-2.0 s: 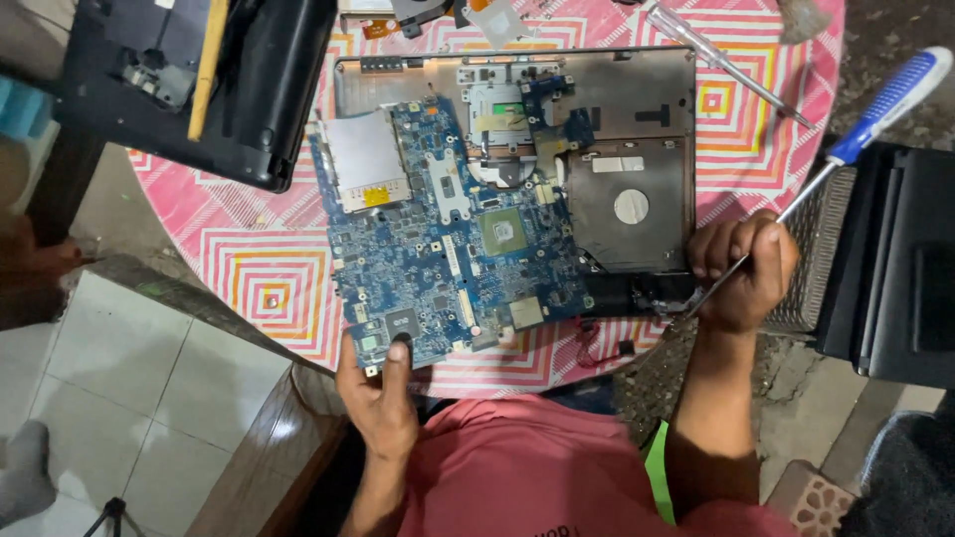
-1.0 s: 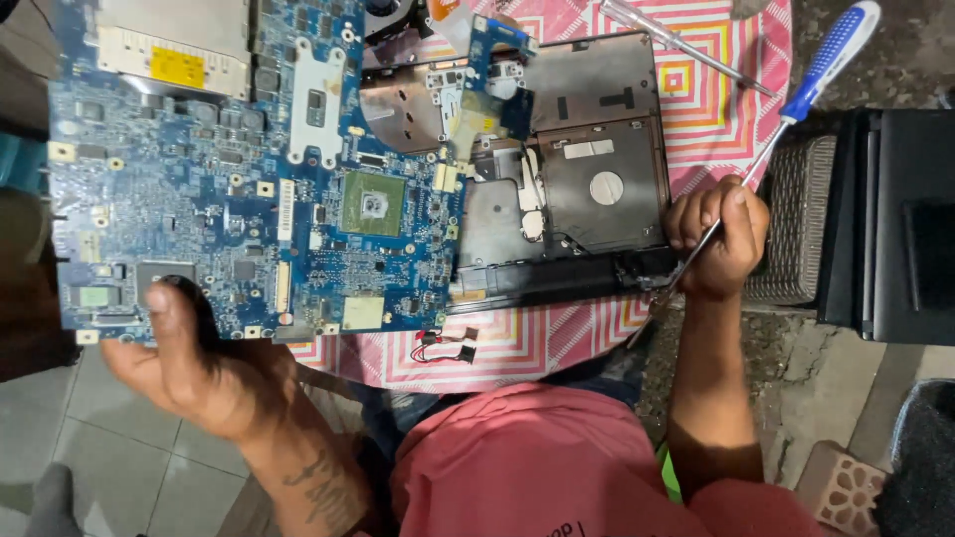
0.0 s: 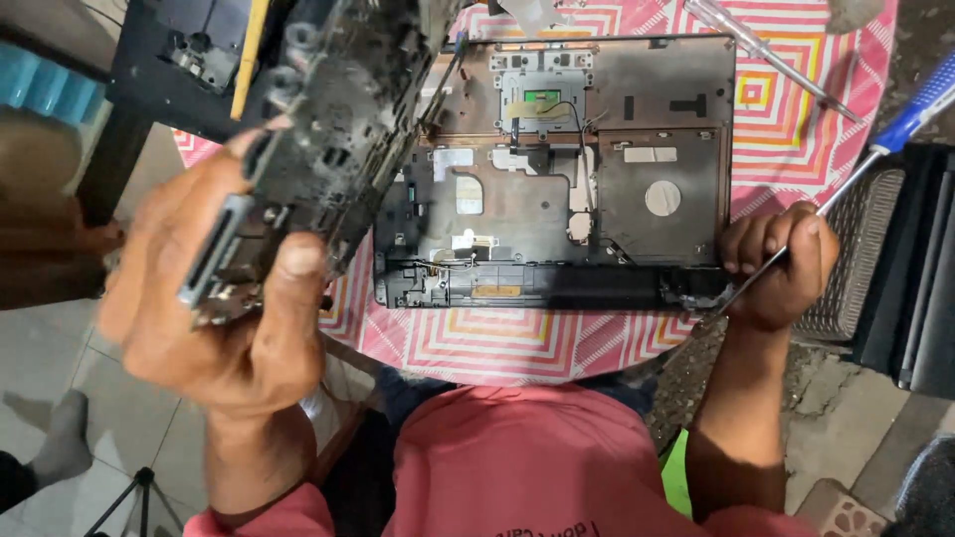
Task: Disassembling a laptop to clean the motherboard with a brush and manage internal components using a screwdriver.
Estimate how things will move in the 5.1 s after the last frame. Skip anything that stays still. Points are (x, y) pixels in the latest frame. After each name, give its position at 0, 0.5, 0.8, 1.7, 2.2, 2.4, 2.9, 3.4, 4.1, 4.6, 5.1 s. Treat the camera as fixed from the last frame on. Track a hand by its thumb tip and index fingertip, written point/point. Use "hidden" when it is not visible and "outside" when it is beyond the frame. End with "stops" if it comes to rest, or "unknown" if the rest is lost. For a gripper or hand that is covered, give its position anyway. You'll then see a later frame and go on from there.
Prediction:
blue laptop motherboard: (340, 127) (503, 130) (516, 156) (540, 192) (542, 182) (541, 181) (538, 179) (538, 179) (544, 182) (541, 180) (529, 184)
long blue-handled screwdriver: (854, 175) (852, 177) (854, 179) (856, 177) (856, 177) (857, 175) (857, 174) (856, 172) (724, 146) (722, 143) (717, 141)
green RAM stick: hidden hidden (442, 255) (480, 269) (488, 261) stops
left hand: (303, 237)/(271, 181) (515, 250)/(518, 203) (581, 250)/(602, 226) (594, 303)/(667, 271) (606, 284)/(627, 264) (626, 305)/(625, 266) (575, 337)/(568, 293) (503, 292)/(492, 253) (502, 307)/(499, 255) (506, 303)/(503, 260) (498, 309)/(482, 274)
right hand: (811, 217)/(775, 250) (808, 216)/(772, 251) (810, 217)/(771, 252) (813, 219)/(776, 251) (817, 218)/(778, 253) (816, 218)/(777, 253) (817, 217)/(778, 251) (819, 216)/(782, 251) (716, 170)/(719, 196) (714, 166)/(713, 192) (712, 168)/(711, 191)

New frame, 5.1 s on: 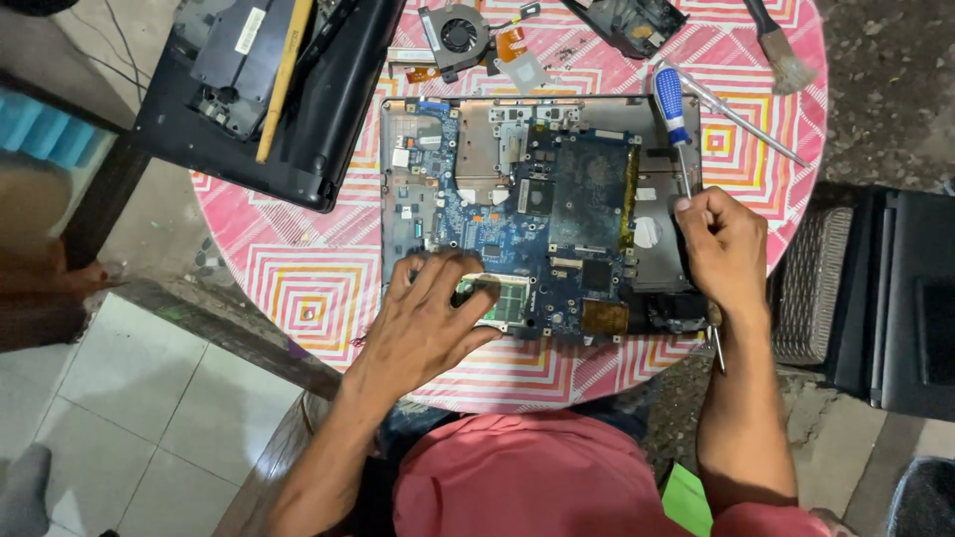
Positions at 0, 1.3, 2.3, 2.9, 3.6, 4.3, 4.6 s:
blue laptop motherboard: (525, 219) (515, 212) (500, 182) stops
long blue-handled screwdriver: (686, 182) (682, 187) (714, 157) (648, 185) (628, 190) stops
clear-handled screwdriver: (730, 113) (730, 113) (730, 113) (730, 113) (728, 113) (830, 132) (774, 343)
left hand: (500, 334)/(484, 302) (486, 329)/(460, 306) (487, 292)/(460, 273) (491, 294)/(463, 273) (498, 291)/(468, 271) (487, 292)/(473, 256) (477, 287)/(469, 244)
right hand: (684, 204)/(685, 225) (680, 210)/(680, 221) (703, 183)/(690, 181) (633, 206)/(648, 186) (747, 147)/(757, 119) (792, 163)/(801, 168) (713, 295)/(740, 297)

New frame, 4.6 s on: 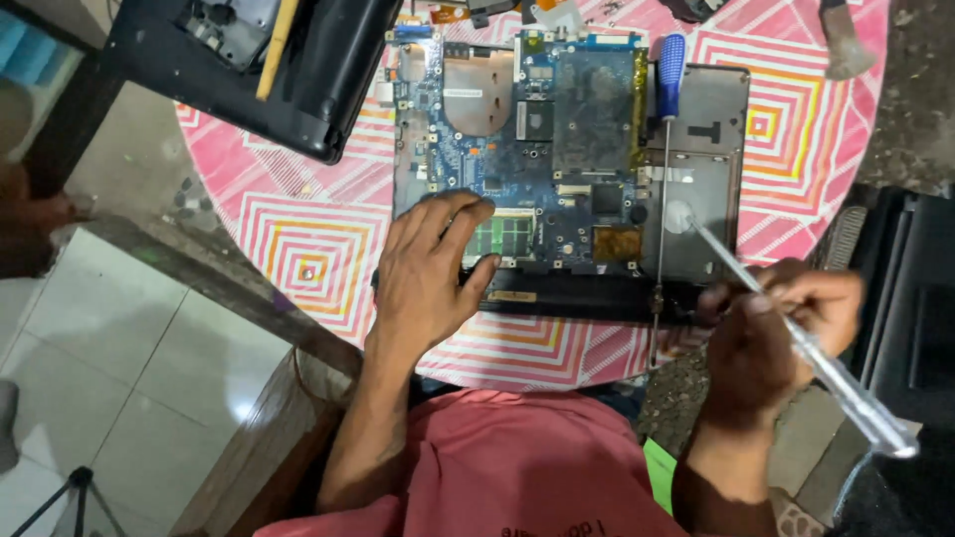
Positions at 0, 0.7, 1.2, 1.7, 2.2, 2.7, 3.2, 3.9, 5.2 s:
clear-handled screwdriver: (806, 345) (557, 331) (555, 315) (551, 312) (550, 317) (548, 318) (636, 344) (603, 330) (631, 317)
left hand: (495, 261)/(492, 214) (466, 249)/(466, 202) (458, 243)/(460, 200) (459, 243)/(463, 203) (470, 256)/(481, 215) (475, 260)/(480, 218) (462, 242)/(463, 201) (452, 238)/(460, 211) (452, 227)/(459, 212)
right hand: (753, 292)/(780, 296) (522, 303)/(512, 296) (521, 280)/(510, 274) (513, 280)/(502, 272) (512, 280)/(498, 272) (510, 284)/(499, 278) (579, 275)/(586, 268) (554, 257)/(555, 248) (562, 255)/(550, 255)

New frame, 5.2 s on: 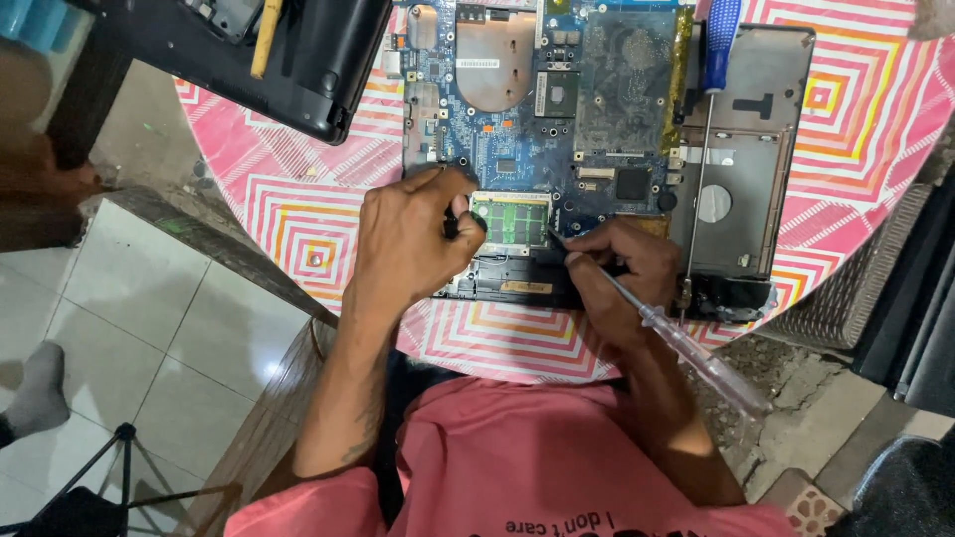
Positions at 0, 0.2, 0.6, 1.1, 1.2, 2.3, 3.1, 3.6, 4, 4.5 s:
clear-handled screwdriver: (655, 321) (668, 312) (622, 280) (586, 279) (586, 281) (562, 332) (604, 343) (614, 348) (622, 347) (659, 333)
green RAM stick: (512, 222) (512, 222) (512, 222) (512, 222) (512, 222) (499, 235) (537, 234) (540, 30) outside hidden
left hand: (464, 214)/(472, 198) (462, 213)/(473, 197) (459, 218)/(471, 197) (456, 215)/(472, 200) (456, 216)/(472, 201) (460, 216)/(476, 193) (525, 248)/(519, 245) outside outside (462, 247)/(472, 206)
right hand: (582, 247)/(569, 247) (588, 243)/(576, 238) (528, 238)/(522, 231) (503, 232)/(492, 234) (504, 235)/(492, 241) (521, 248)/(521, 238) (567, 246)/(562, 247) (584, 243)/(594, 228) (600, 240)/(591, 215) (584, 244)/(581, 236)

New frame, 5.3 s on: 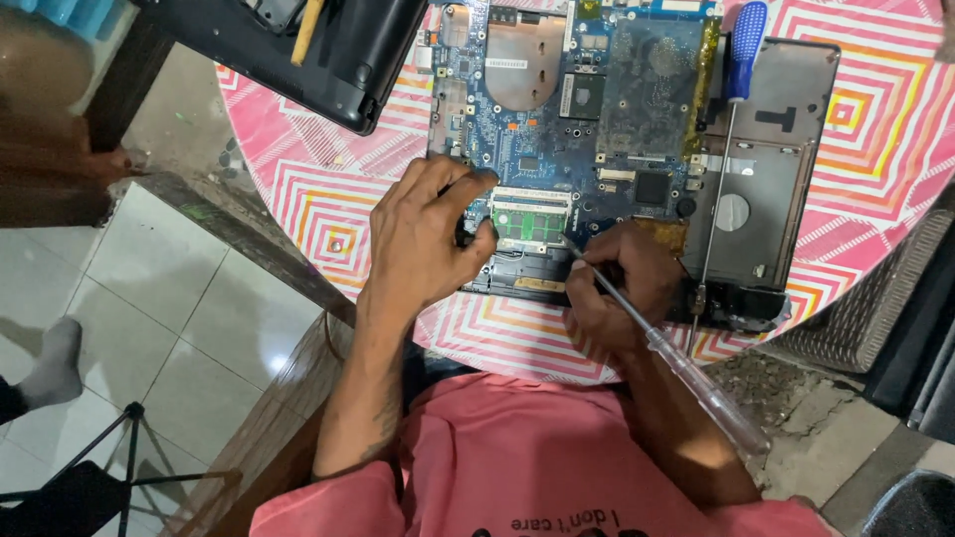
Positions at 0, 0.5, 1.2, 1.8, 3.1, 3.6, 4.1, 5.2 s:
clear-handled screwdriver: (658, 342) (638, 347) (654, 340) (662, 339) (606, 329) (636, 339) (652, 356) (903, 364)
green RAM stick: (530, 227) (530, 227) (530, 227) (530, 227) (527, 224) (523, 219) outside hidden
left hand: (483, 228)/(494, 187) (485, 229)/(492, 191) (510, 235)/(513, 224) (518, 239)/(506, 244) (498, 236)/(502, 237) (492, 222)/(496, 221) outside (427, 235)/(440, 227)
right hand: (583, 256)/(585, 260) (580, 263)/(584, 271) (584, 257)/(588, 263) (592, 248)/(596, 252) (573, 235)/(551, 203) (625, 240)/(588, 205) (631, 256)/(601, 226) (893, 277)/(885, 265)

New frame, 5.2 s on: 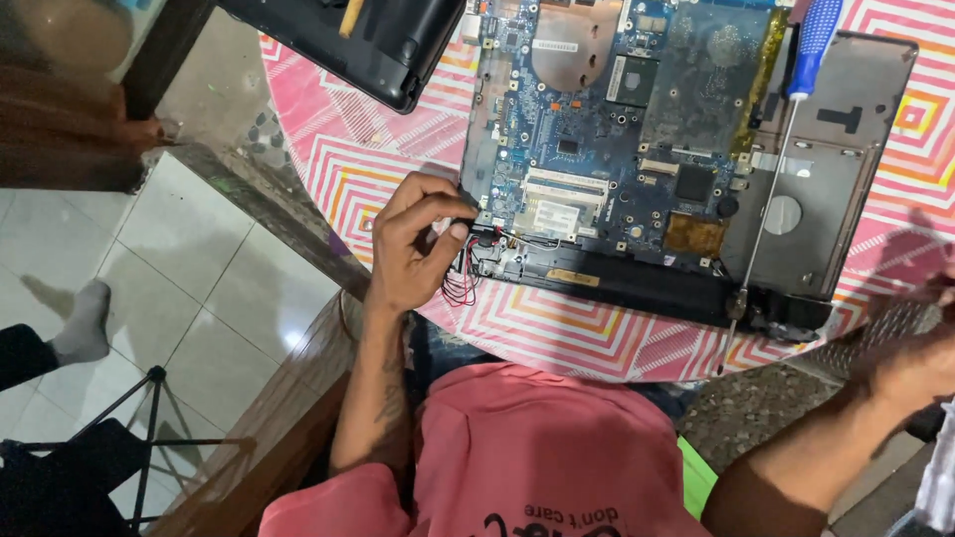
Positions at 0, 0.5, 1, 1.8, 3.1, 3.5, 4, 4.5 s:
clear-handled screwdriver: (949, 388) (948, 360) (946, 330) (953, 341) stops
left hand: (463, 219)/(475, 212) (463, 204)/(477, 205) (485, 245)/(489, 199) (503, 247)/(493, 183) stops
right hand: (947, 296)/(938, 282) (954, 245)/(930, 232) (947, 239)/(905, 237) (954, 225)/outside (949, 224)/(954, 224) stops

